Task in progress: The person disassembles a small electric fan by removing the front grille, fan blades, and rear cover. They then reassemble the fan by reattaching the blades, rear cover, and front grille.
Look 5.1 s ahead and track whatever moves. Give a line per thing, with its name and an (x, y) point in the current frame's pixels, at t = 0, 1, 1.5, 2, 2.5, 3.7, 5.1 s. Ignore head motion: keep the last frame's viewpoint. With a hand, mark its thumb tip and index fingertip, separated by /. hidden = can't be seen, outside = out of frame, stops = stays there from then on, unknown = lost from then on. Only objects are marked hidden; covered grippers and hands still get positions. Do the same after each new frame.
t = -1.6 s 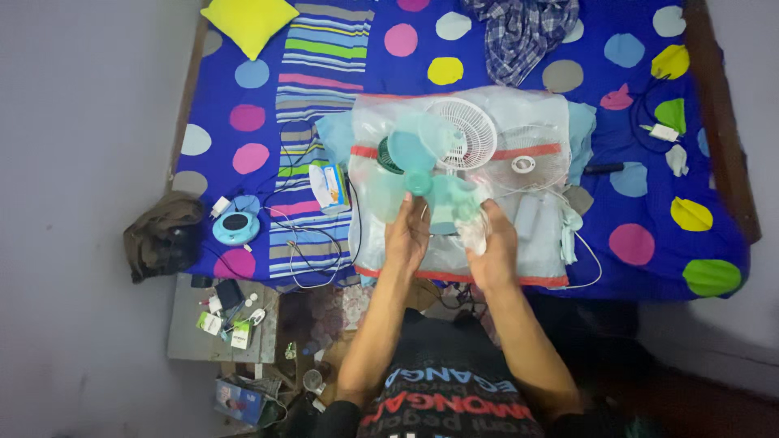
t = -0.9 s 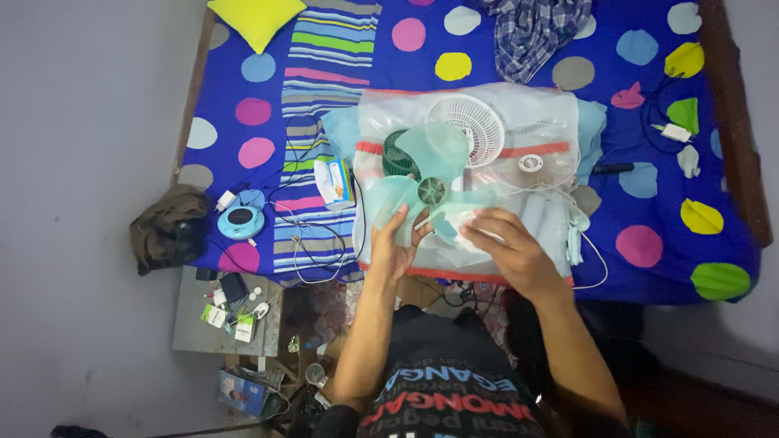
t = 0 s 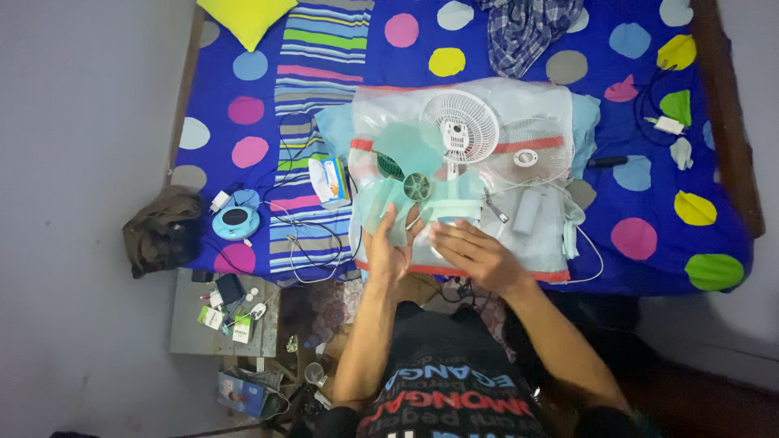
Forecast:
translucent green fan blade: (416, 187) (426, 202) (424, 217) (443, 233) (441, 236) (407, 195) (424, 199)
crumpled white tissue: (438, 238) (491, 177) (444, 204) (466, 178) (482, 173) (497, 201) (433, 197)
left hand: (391, 208)/(391, 190) (369, 207)/(405, 190) (420, 228)/(421, 209) (446, 240)/(447, 236) (444, 244)/(447, 239) (421, 210)/(405, 183) (406, 212)/(426, 204)
right hand: (453, 250)/(437, 240) (510, 171)/(503, 157) (462, 232)/(437, 198) (468, 197)/(463, 185) (494, 190)/(488, 177) (512, 201)/(513, 191) (447, 231)/(429, 213)

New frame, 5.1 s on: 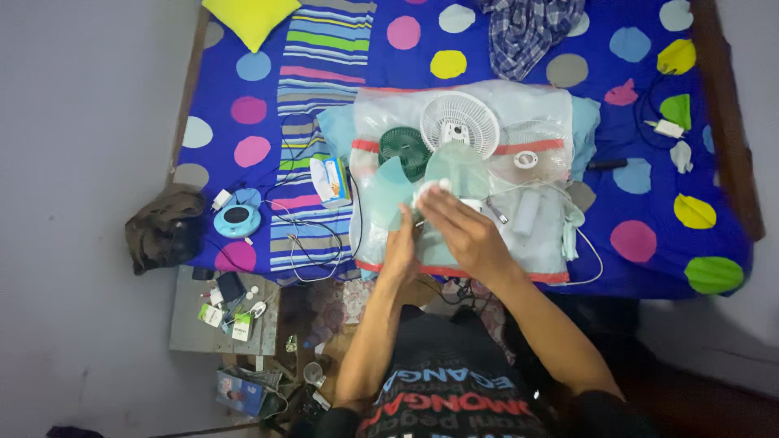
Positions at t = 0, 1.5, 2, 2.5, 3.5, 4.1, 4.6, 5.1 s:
translucent green fan blade: (421, 195) (427, 214) (427, 219) (413, 212) (417, 206) stops
crumpled white tissue: (430, 191) (454, 184) (449, 162) (434, 166) (453, 170) (486, 196) (504, 181) (476, 190)
left hand: (404, 207)/(423, 199) (424, 218)/(421, 197) (423, 227)/(424, 202) (409, 217)/(407, 194) (411, 211)/(408, 187) (423, 213)/(418, 192) (405, 206)/(413, 193) (433, 214)/(383, 183)
right hand: (444, 226)/(426, 207) (465, 214)/(443, 191) (463, 167)/(456, 155) (453, 189)/(438, 168) (459, 199)/(441, 182) (500, 182)/(484, 175) (495, 185)/(496, 178) (470, 200)/(471, 183)

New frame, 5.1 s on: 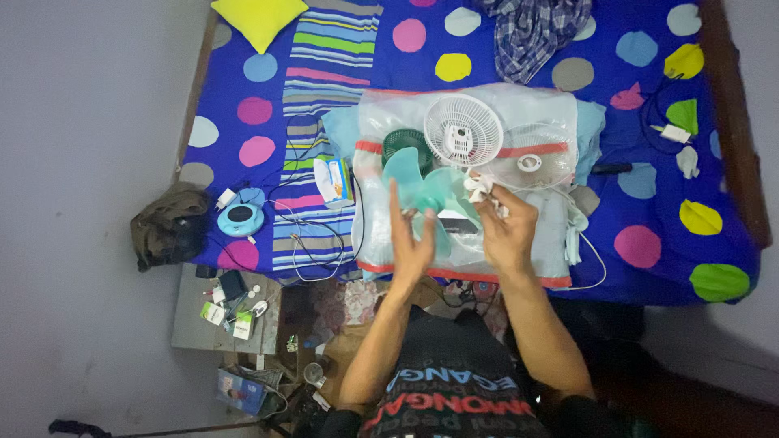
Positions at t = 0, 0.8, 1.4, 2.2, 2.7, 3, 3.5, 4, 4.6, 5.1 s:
translucent green fan blade: (426, 202) (438, 205) (438, 212) (436, 204) (430, 186) (422, 189) (430, 188) (434, 187) (437, 190) (435, 205)
crumpled white tissue: (482, 190) (498, 206) (465, 203) (472, 218) (458, 201) (486, 199) (465, 208) (462, 200) (474, 195) (461, 189)
left hand: (438, 212)/(389, 180) (437, 226)/(438, 211) (446, 227)/(443, 210) (426, 217)/(435, 207) (425, 198)/(431, 191) (411, 195)/(428, 193) (413, 191)/(434, 195) (426, 196)/(430, 174) (412, 188)/(444, 191) (433, 206)/(445, 203)
right hand: (475, 199)/(477, 182) (486, 207)/(494, 195) (466, 224)/(453, 201) (461, 217)/(458, 204) (449, 215)/(436, 197) (474, 199)/(468, 189) (449, 205)/(449, 192) (449, 214)/(439, 204) (461, 190)/(457, 179) (452, 203)/(451, 181)

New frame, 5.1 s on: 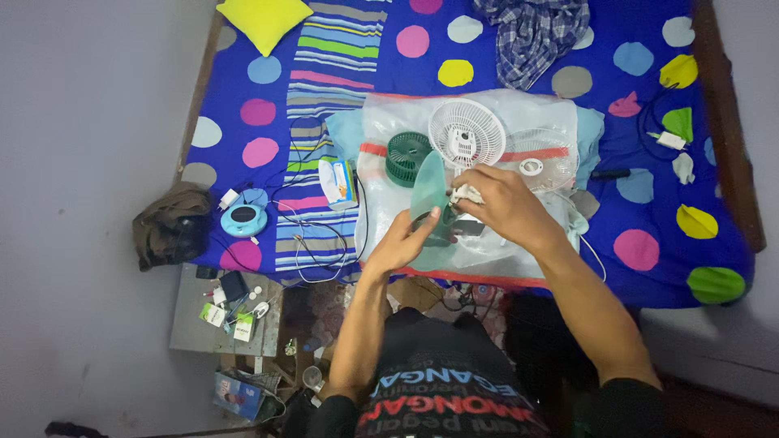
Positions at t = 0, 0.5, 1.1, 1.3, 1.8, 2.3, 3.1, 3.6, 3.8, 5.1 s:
translucent green fan blade: (439, 211) (441, 203) (445, 205) (445, 208) (449, 221) (447, 210) (445, 196) (431, 200) (433, 206) (414, 238)
crumpled white tissue: (466, 195) (486, 192) (480, 193) (475, 193) (466, 213) (465, 210) (460, 224) (457, 240) (458, 241) hidden
left hand: (438, 211)/(449, 209) (431, 198)/(441, 199) (421, 198)/(444, 210) (424, 201)/(451, 212) (439, 208)/(460, 224) (436, 209)/(457, 217) (437, 223)/(439, 202) (431, 222)/(432, 192) (432, 222)/(436, 188) (340, 223)/(376, 206)
right hand: (457, 207)/(456, 187) (476, 187)/(485, 171) (479, 198)/(485, 179) (469, 206)/(453, 196) (463, 219)/(461, 202) (466, 212)/(467, 206) (455, 216)/(459, 202) (443, 232)/(439, 210) (444, 229)/(438, 216) (440, 242)/(440, 243)

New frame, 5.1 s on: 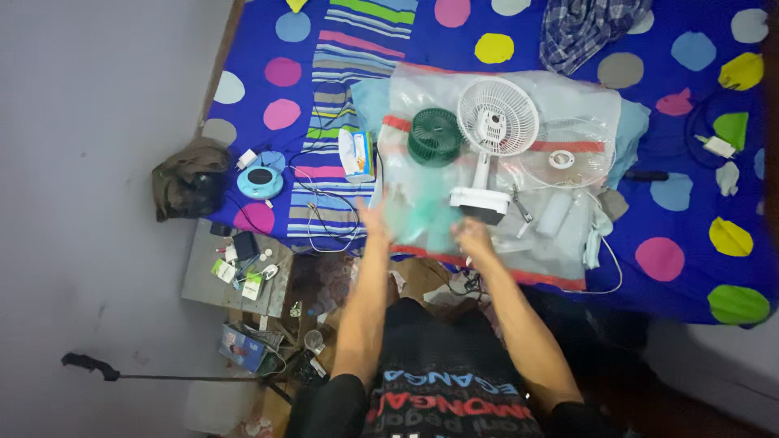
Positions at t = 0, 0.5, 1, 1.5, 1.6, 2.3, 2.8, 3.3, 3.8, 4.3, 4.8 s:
translucent green fan blade: (428, 213) (455, 198) (458, 218) (448, 195) (443, 188) (446, 191) (447, 187) (447, 196) (447, 188) (453, 193) (447, 186)
crumpled white tissue: hidden (492, 234) (485, 219) (508, 204) (524, 188) (477, 200) (502, 202) (479, 212) (467, 188) (496, 207) (476, 192)
left hand: (353, 195)/(391, 179) (354, 185)/(387, 175) (452, 246)/(452, 195) (433, 195)/(451, 174) (422, 185)/(450, 163) (437, 190)/(447, 166) (426, 179)/(446, 165) (442, 184)/(449, 163) (430, 172)/(453, 169) (445, 180)/(463, 171) (431, 170)/(448, 169)
right hand: (455, 219)/(455, 220) (480, 210)/(479, 212) (472, 218)/(477, 216) (516, 190)/(502, 174) (518, 189)/(522, 168) (481, 214)/(460, 193) (487, 201)/(477, 186) (469, 210)/(460, 203) (480, 200)/(463, 183) (481, 205)/(479, 193) (465, 191)/(462, 179)

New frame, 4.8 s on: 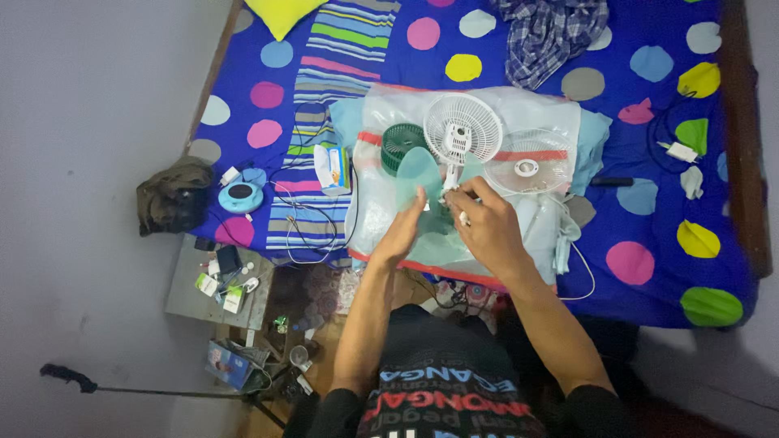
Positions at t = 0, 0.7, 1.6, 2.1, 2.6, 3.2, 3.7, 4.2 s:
translucent green fan blade: (436, 207) (390, 217) (180, 311) (165, 300) (278, 235) (352, 158) (381, 174) (364, 168)
crumpled white tissue: (460, 209) (449, 223) (271, 281) hidden hidden hidden hidden hidden
left hand: (420, 191)/(437, 191) (358, 210)/(386, 206) (131, 341)/(168, 296) (189, 307)/(168, 291) (284, 243)/(275, 242) (359, 171)/(350, 164) (385, 178)/(386, 170) (367, 166)/(365, 166)
right hand: (450, 208)/(447, 197) (446, 217)/(445, 213) (270, 292)/(270, 280) (256, 281)/(259, 262) (338, 241)/(340, 231) (491, 196)/(488, 195) (476, 191)/(474, 190) (466, 201)/(469, 193)

